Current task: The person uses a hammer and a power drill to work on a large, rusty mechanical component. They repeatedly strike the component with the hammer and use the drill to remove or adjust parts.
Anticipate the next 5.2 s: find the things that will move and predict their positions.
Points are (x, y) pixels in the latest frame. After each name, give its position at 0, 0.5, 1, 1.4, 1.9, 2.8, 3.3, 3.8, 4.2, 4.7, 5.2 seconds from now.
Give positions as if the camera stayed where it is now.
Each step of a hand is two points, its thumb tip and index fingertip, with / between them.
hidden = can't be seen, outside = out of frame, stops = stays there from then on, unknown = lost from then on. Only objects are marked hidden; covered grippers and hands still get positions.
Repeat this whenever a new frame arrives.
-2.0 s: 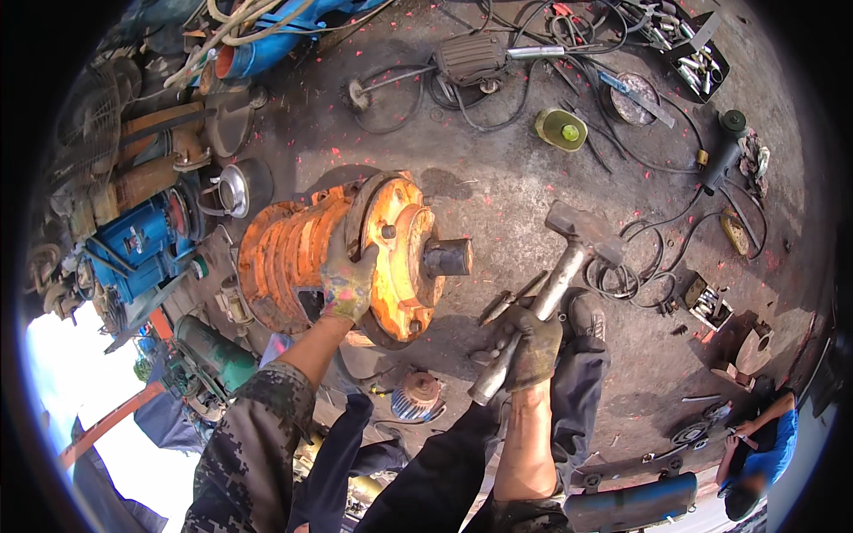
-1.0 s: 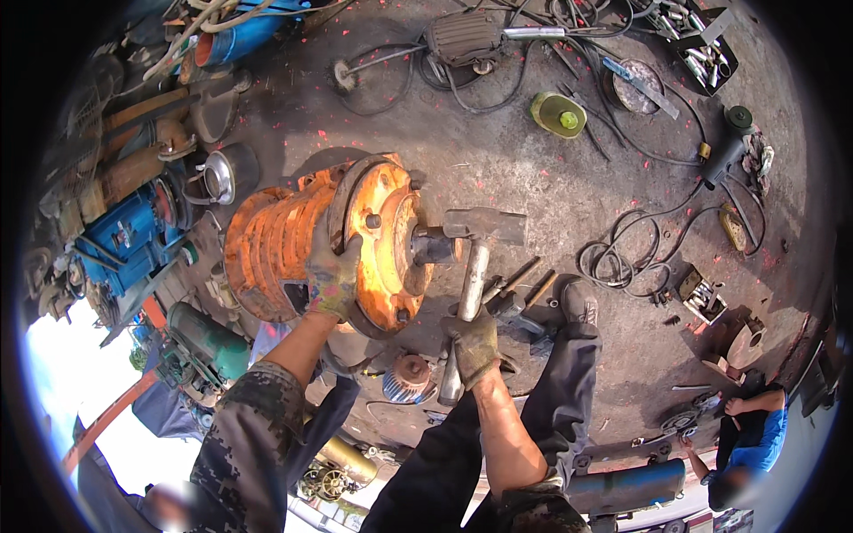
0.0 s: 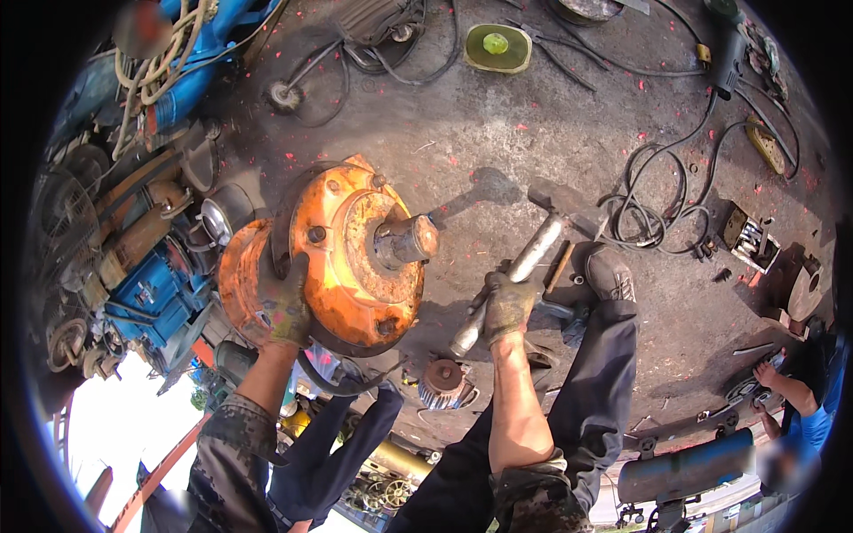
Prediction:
sledgehammer with steel handle: (530, 256) (561, 261) (451, 242) (427, 250) (424, 266) (541, 347) (473, 338) (456, 340) (516, 275) (527, 256) (546, 255)
right hand: (482, 280)/(483, 285) (522, 294)/(525, 289) (427, 293)/(438, 283) (414, 301)/(422, 293) (407, 321)/(416, 315) (496, 379)/(509, 368) (448, 384)/(454, 380) (437, 376)/(444, 373) (475, 297)/(480, 294) (485, 279)/(490, 274) (512, 289)/(518, 280)

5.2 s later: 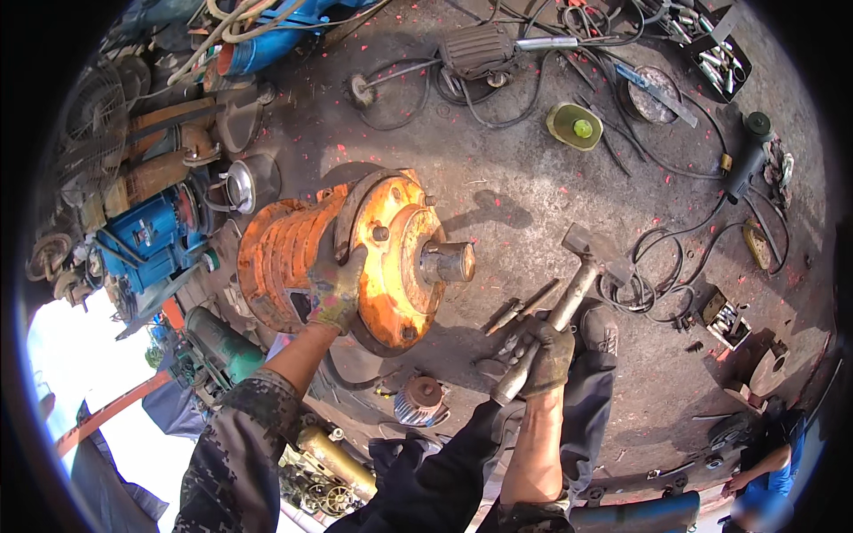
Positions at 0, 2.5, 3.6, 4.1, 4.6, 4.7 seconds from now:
sledgehammer with steel handle: (569, 301) (638, 239) stops
cordless impact wrench: (517, 344) (559, 339) (476, 395) (554, 333) (543, 342) (534, 343)
left hand: (364, 249)/(343, 225) (520, 426)/(515, 403) (496, 419)/(491, 402) (456, 388)/(443, 367) (486, 367)/(481, 357) (494, 369)/(488, 362)
right hand: (533, 323)/(539, 317) (567, 348)/(572, 338) (419, 316)/(411, 301) (562, 341)/(574, 324) (551, 346)/(548, 342) (543, 348)/(536, 339)

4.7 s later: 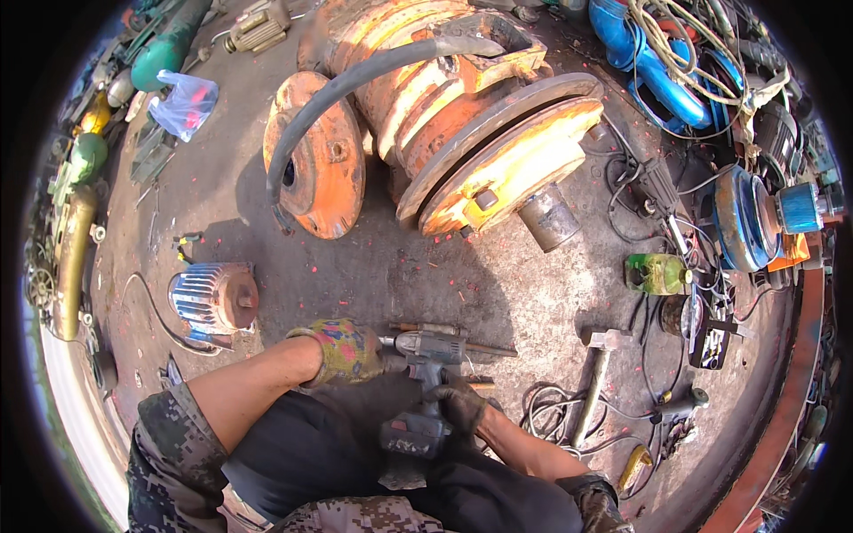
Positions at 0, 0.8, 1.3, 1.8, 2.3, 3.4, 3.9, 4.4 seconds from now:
cordless impact wrench: (426, 384) (548, 330) (543, 332) (542, 338) (507, 325) (509, 397) stops
dark socket-head bolt: (485, 200) (485, 200) (487, 200) (487, 204) (440, 188) (494, 243) (515, 301) (554, 362)
left hand: (395, 366)/(374, 352) (529, 236)/(546, 260) (517, 233)/(540, 248) (472, 191)/(514, 198) (451, 173)/(490, 180) (501, 252)/(515, 258) (518, 309)/(509, 315) (537, 375)/(536, 365)
right hand: (429, 397)/(422, 382) (542, 328)/(525, 304) (515, 341)/(514, 329) (515, 341)/(515, 328) (459, 322)/(475, 296) (485, 386)/(479, 383) (552, 422)/(551, 419) (595, 420)/(598, 419)

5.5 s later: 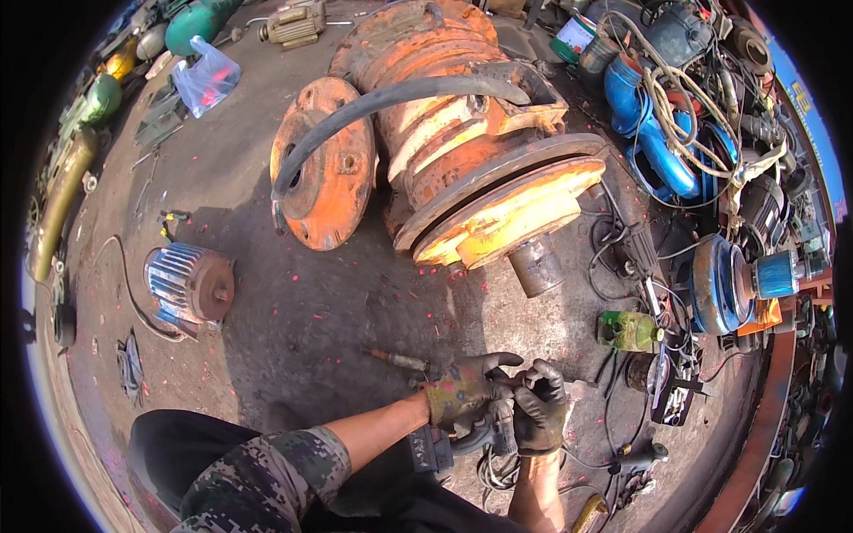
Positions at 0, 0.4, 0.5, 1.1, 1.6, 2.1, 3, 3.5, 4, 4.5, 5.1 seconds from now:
dark socket-head bolt: (514, 381) (533, 335) (531, 309) (516, 254) (517, 258) (515, 254) (451, 222) hidden hidden hidden hidden
rusty socket-head bolt: outside outside outside outside outside outside outside outside outside outside (605, 530)
left hand: (511, 395)/(515, 367) (531, 342)/(533, 314) (524, 313)/(530, 286) (479, 291)/(500, 301) (490, 313)/(509, 321) (485, 310)/(507, 326) (533, 325)/(545, 345) (541, 383)/(528, 398) (549, 411)/(525, 417) (551, 431)/(526, 435) (581, 515)/(569, 509)
right hand: (518, 393)/(538, 366) (530, 341)/(531, 321) (528, 315)/(523, 298) (501, 262)/(516, 251) (496, 266)/(523, 241) (511, 246)/(521, 240) (541, 461)/(536, 453) outside outside outside (587, 530)/(578, 527)

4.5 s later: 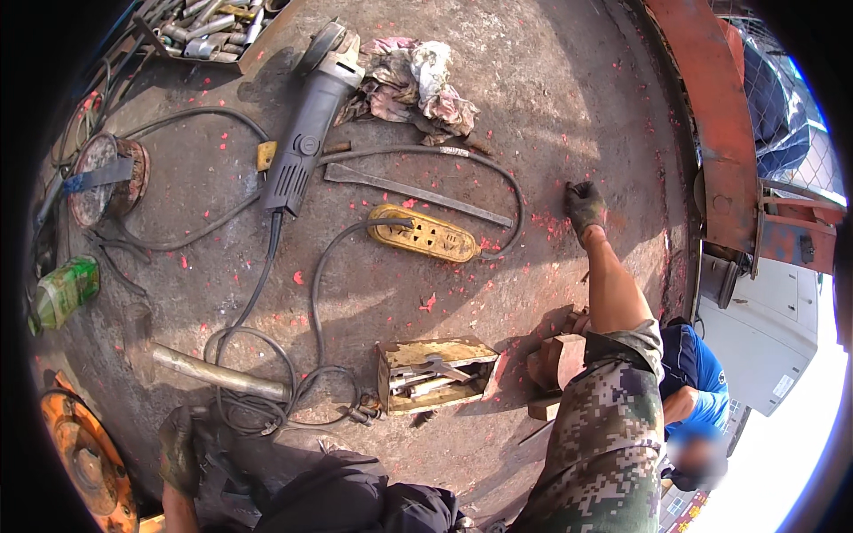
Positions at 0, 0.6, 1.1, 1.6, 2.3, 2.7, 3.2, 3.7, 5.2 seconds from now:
rusty socket-head bolt: (572, 191) (408, 340) (320, 404) (321, 400) (323, 383) (338, 374) (359, 323) (359, 323) hidden
small metal lock washer: hidden hidden hidden (344, 380) (349, 354) (383, 337) (449, 396) (388, 388) (159, 493)
left hand: (184, 410)/(203, 425) (332, 379)/(333, 360) (333, 406)/(317, 379) (324, 403)/(321, 381) (327, 386)/(317, 366) (323, 368)/(323, 368) (338, 349)/(332, 328) (263, 384)/(275, 378) (159, 508)/(173, 501)
right hand: (566, 186)/(571, 192) (413, 323)/(410, 318) (334, 400)/(334, 388) (334, 405)/(330, 374) (346, 373)/(354, 358) (382, 360)/(388, 350) (461, 392)/(444, 390) (394, 386)/(388, 384) (173, 501)/(159, 481)

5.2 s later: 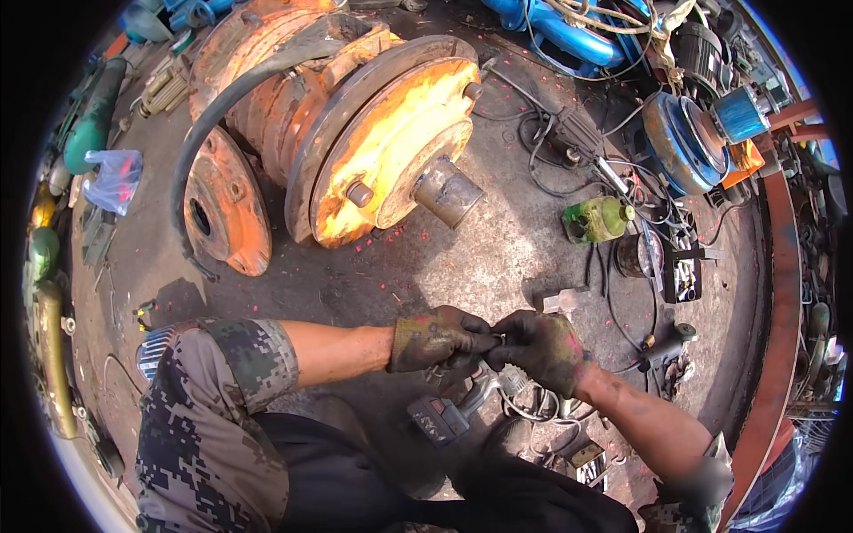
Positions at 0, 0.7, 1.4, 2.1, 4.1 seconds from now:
dark socket-head bolt: hidden (385, 231) (388, 232) (387, 237) (400, 243)
small metal lock washer: (498, 338) (405, 296) (360, 290) (365, 286) (362, 272)
left hand: (497, 343)/(493, 357) (400, 301)/(408, 304) (362, 281)/(375, 293) (365, 286)/(373, 293) (364, 269)/(370, 280)
right hand: (497, 357)/(500, 335) (427, 283)/(437, 261) (387, 238)/(385, 232) (391, 233)/(388, 228) (405, 259)/(413, 250)

